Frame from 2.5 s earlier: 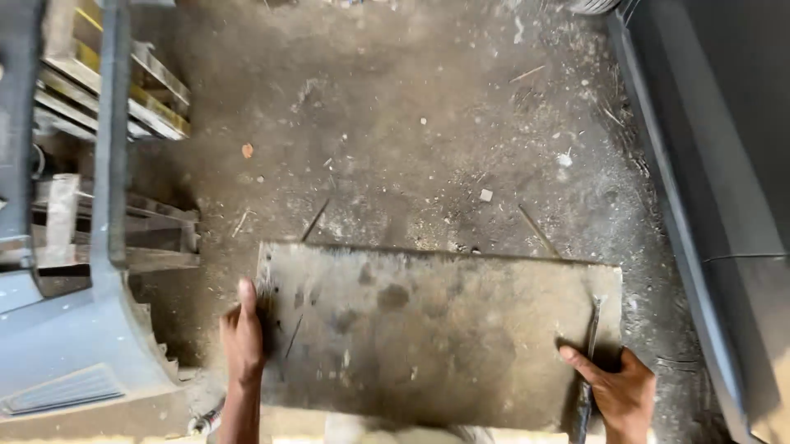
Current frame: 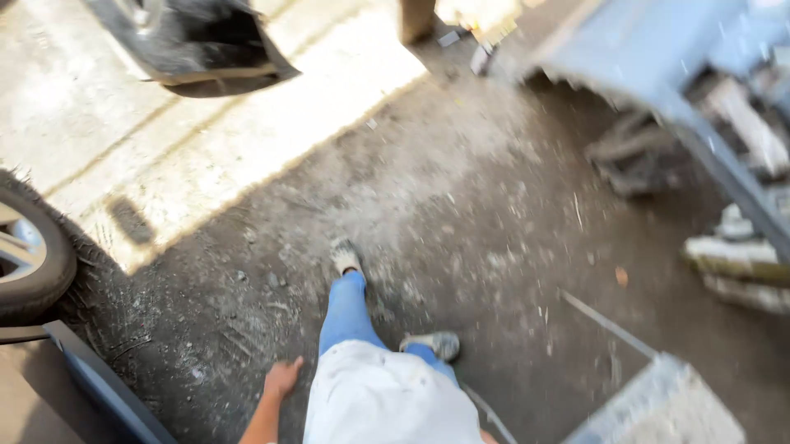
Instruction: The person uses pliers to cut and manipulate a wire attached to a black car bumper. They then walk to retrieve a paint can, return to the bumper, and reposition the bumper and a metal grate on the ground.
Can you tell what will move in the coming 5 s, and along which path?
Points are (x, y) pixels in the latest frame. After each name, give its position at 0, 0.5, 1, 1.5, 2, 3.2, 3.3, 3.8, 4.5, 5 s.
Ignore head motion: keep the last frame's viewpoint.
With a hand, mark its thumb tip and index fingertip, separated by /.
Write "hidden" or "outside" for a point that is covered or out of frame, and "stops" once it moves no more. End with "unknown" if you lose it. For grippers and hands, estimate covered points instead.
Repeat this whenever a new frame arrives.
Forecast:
wooden stand draped with grey and maroon cloths: hidden hidden hidden outside outside outside outside outside (300, 35) (353, 178)
left hand: (307, 349)/(297, 358) (240, 219)/(249, 227) (246, 121)/(258, 138) outside outside outside outside outside outside (401, 140)/(412, 144)

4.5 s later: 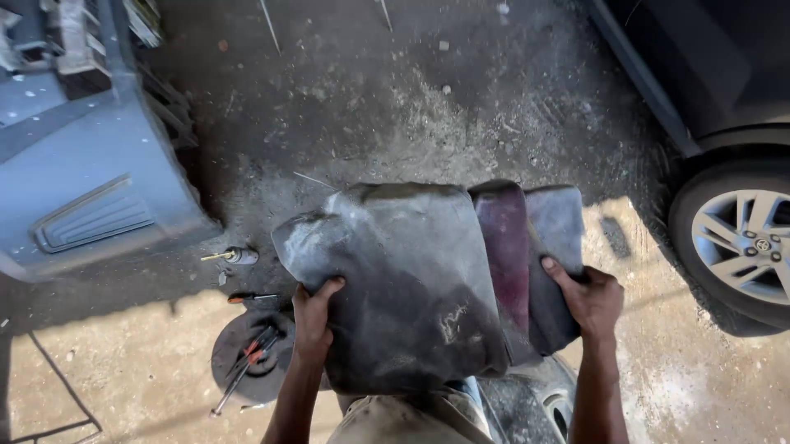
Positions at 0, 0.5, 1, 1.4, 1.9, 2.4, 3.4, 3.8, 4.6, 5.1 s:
wooden stand draped with grey and maroon cloths: (426, 281) (419, 180) (419, 160) (428, 145) stops
left hand: (339, 283)/(328, 270) (368, 166)/(357, 171) (371, 161)/(362, 170) (334, 181)/(329, 193) (252, 98)/(255, 114) (264, 33)/(265, 51) outside outside outside outside
right hand: (545, 267)/(567, 286) (487, 138)/(503, 157) (479, 133)/(504, 127) (432, 167)/(464, 153) (436, 127)/(468, 123) outside outside outside outside outside

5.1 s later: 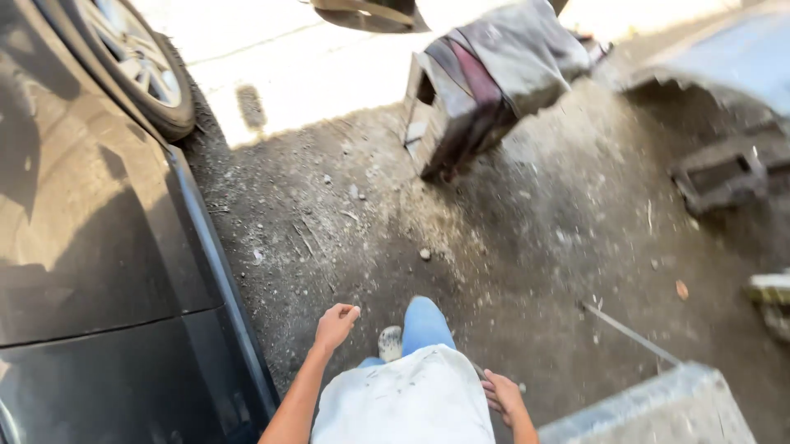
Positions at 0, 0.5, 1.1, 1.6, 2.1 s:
left hand: (359, 308)/(354, 309) (284, 212)/(285, 223) (172, 22)/(178, 35) outside outside
right hand: (486, 372)/(483, 378) (436, 212)/(429, 231) (348, 11)/(353, 24) outside outside

